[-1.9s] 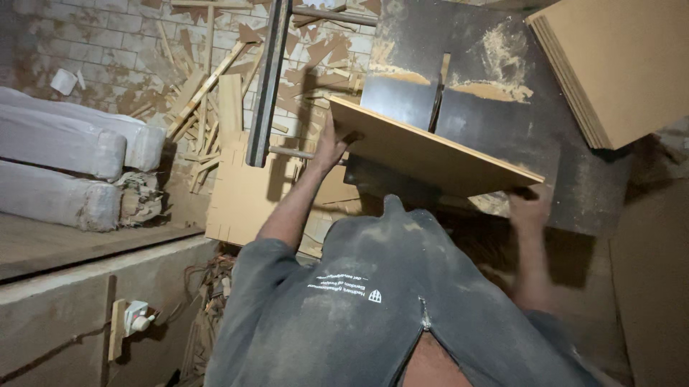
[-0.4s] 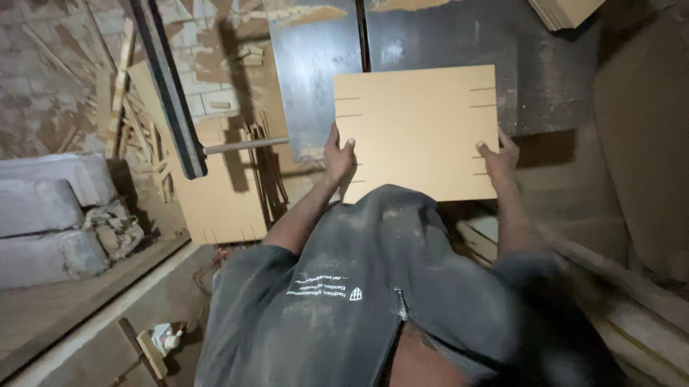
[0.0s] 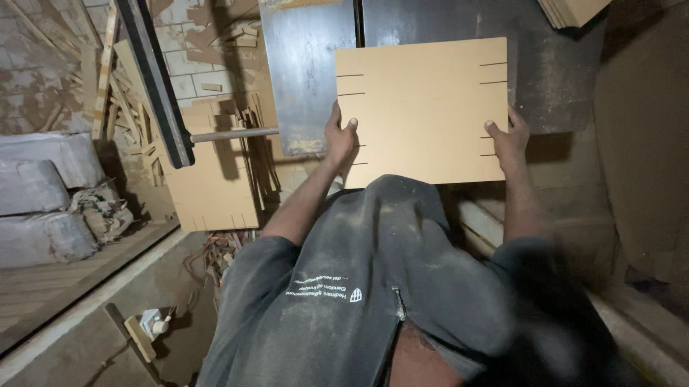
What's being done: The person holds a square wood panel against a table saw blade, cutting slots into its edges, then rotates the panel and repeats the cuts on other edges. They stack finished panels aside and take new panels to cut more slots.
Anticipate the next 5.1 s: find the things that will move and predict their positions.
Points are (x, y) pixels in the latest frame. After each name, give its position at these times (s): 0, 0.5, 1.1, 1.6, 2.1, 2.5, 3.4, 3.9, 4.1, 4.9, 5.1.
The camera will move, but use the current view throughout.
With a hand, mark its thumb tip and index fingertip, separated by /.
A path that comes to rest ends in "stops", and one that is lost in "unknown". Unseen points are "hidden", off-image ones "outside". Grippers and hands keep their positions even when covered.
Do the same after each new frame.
tan wood panels (pair): (422, 112) (424, 95) (395, 119) (392, 92) (363, 133) (341, 119) (316, 127) (312, 104) (310, 116) (290, 121) (341, 101)
left hand: (355, 117)/(344, 92) (356, 96)/(343, 71) (329, 125)/(316, 102) (328, 97)/(316, 71) (298, 141)/(283, 128) (279, 124)/(265, 102) (252, 135)/(237, 112) (245, 113)/(232, 89) (242, 121)/(226, 95) (353, 201)/(354, 191) (282, 110)/(223, 80)
right hand: (485, 120)/(499, 101) (487, 98)/(510, 80) (458, 126)/(472, 101) (457, 95)/(475, 70) (430, 139)/(442, 117) (411, 123)/(422, 98) (385, 128)/(395, 105) (380, 103)/(393, 78) (377, 117)/(388, 95) (378, 117)/(388, 106) (439, 102)/(448, 93)

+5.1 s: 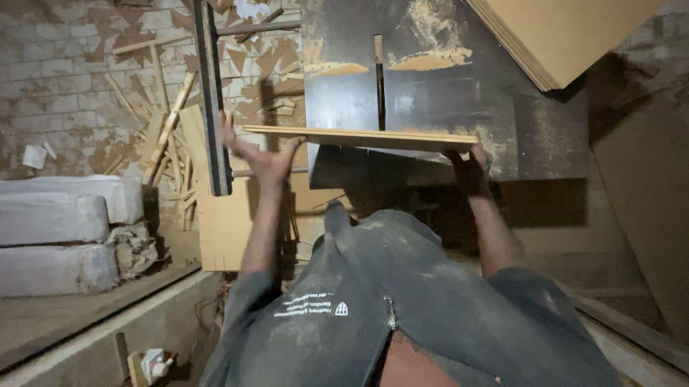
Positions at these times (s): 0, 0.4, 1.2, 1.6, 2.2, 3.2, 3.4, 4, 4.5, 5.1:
tan wood panels (pair): (361, 140) (413, 132) (415, 163) (432, 184) (434, 166) (406, 163) (403, 150) (364, 181) (359, 158) (363, 151)
left hand: (312, 142)/(270, 117) (330, 136)/(314, 107) (352, 161)/(336, 138) (372, 172)/(362, 150) (377, 145)/(366, 124) (353, 146)/(339, 124) (352, 135)/(338, 114) (311, 171)/(297, 151) (307, 147)/(294, 123) (307, 141)/(294, 118)
right hand: (444, 146)/(451, 140) (481, 139)/(475, 127) (475, 173)/(490, 157) (487, 185)/(501, 168) (491, 158)/(504, 143) (464, 157)/(477, 139) (460, 142)/(472, 123) (421, 181)/(430, 163) (415, 154)/(427, 136) (415, 150)/(429, 132)

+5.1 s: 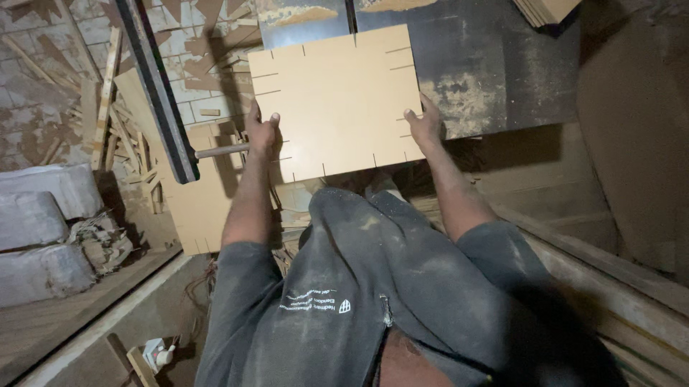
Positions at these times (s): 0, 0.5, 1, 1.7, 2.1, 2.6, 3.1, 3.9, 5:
tan wood panels (pair): (338, 104) (333, 141) (361, 128) (376, 218) (157, 336) outside (300, 327) stops
tan wood panels (pair): (557, 6) (557, 6) (557, 6) (557, 6) (557, 6) (557, 6) (557, 6) (557, 6) (638, 16)
left hand: (281, 107)/(262, 81) (260, 144)/(238, 124) (258, 120)/(238, 93) (221, 213)/(223, 208) (223, 296)/(227, 308) (186, 312)/(185, 308) (268, 202)/(265, 195) (375, 201)/(371, 196) (417, 146)/(412, 139)
right hand: (402, 106)/(416, 84) (385, 138)/(393, 115) (379, 112)/(388, 86) (331, 166)/(326, 141) (294, 200)/(287, 191) (204, 211)/(192, 194) (310, 177)/(310, 167) outside (490, 107)/(489, 111)

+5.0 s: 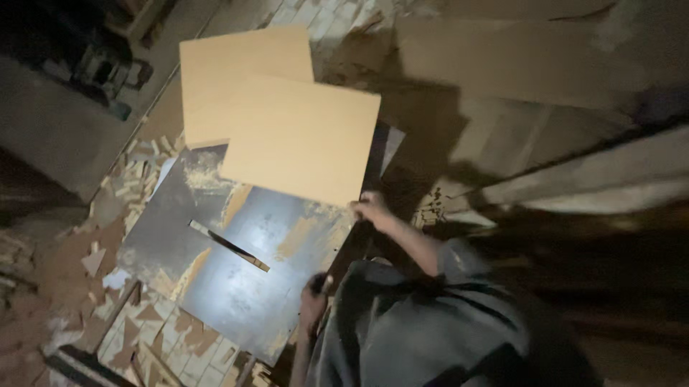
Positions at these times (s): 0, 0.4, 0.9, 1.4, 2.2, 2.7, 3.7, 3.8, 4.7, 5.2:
tan wood panels (pair): (303, 140) (333, 223) (286, 302) (255, 343) (253, 350) (247, 329) (232, 349) (229, 355) (301, 336) (310, 308)
left hand: (333, 274)/(329, 268) (284, 224)/(301, 231) (238, 330)/(240, 322) (229, 379)/(223, 371) (238, 369)/(207, 376) (228, 362)/(190, 378) (236, 369)/(207, 363) (237, 371)/(208, 366) (296, 354)/(273, 350) (325, 347)/(299, 344)
right hand: (345, 201)/(348, 203) (357, 282)/(358, 276) (340, 239)/(351, 204) (292, 274)/(289, 258) (291, 280)/(292, 251) (283, 275)/(278, 255) (281, 284)/(277, 281) (277, 277)/(280, 271) (346, 274)/(337, 252) (379, 267)/(369, 246)

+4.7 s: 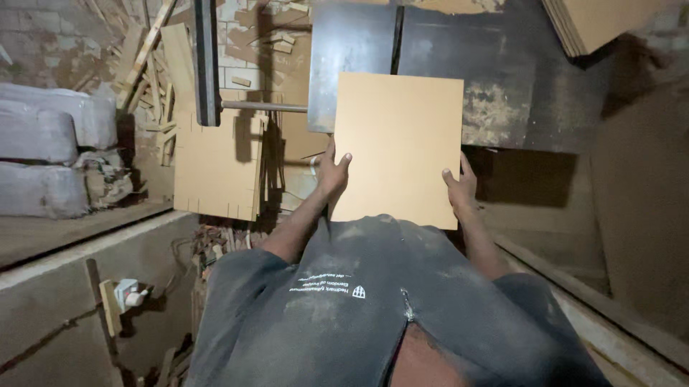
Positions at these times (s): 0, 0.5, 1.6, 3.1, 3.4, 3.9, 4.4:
tan wood panels (pair): (398, 151) (414, 148) (439, 99) (423, 94) (424, 81) (380, 133) (368, 112)
left hand: (350, 152)/(338, 128) (367, 177)/(354, 150) (391, 129)/(375, 101) (376, 124)/(361, 95) (378, 111)/(361, 81) (334, 166)/(322, 143) (322, 142)/(308, 116)
right hand: (442, 165)/(456, 146) (455, 193)/(470, 174) (479, 144)/(498, 124) (465, 137)/(482, 116) (466, 126)/(482, 103) (429, 181)/(440, 161) (414, 158)/(427, 138)

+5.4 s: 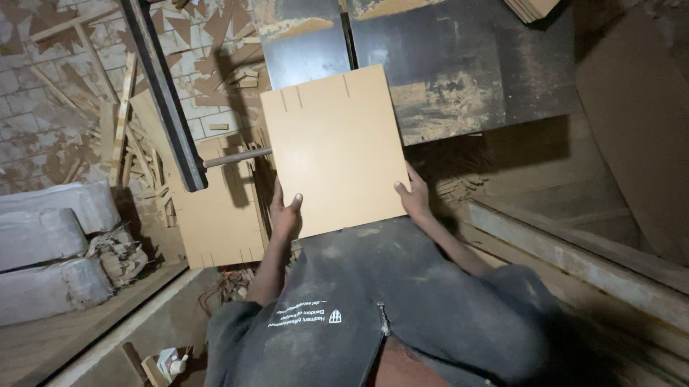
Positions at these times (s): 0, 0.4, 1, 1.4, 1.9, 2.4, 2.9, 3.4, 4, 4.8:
tan wood panels (pair): (336, 151) (330, 139) (320, 112) (328, 150) (344, 141) (277, 90) (372, 115) (398, 150) (404, 124) (400, 101)
left hand: (301, 197)/(281, 174) (295, 186)/(276, 164) (284, 156)/(263, 133) (296, 199)/(270, 177) (303, 200)/(289, 169) (249, 172)/(192, 184) (321, 160)/(300, 135) (355, 178)/(339, 155) (361, 150)/(344, 127) (358, 129)/(341, 107)
right hand: (396, 183)/(402, 161) (388, 171)/(395, 149) (376, 142)/(386, 117) (385, 174)/(402, 146) (310, 127)/(312, 123) (378, 69)/(380, 55) (435, 132)/(446, 114) (449, 158)/(457, 138) (455, 131)/(465, 112) (452, 110)/(463, 87)

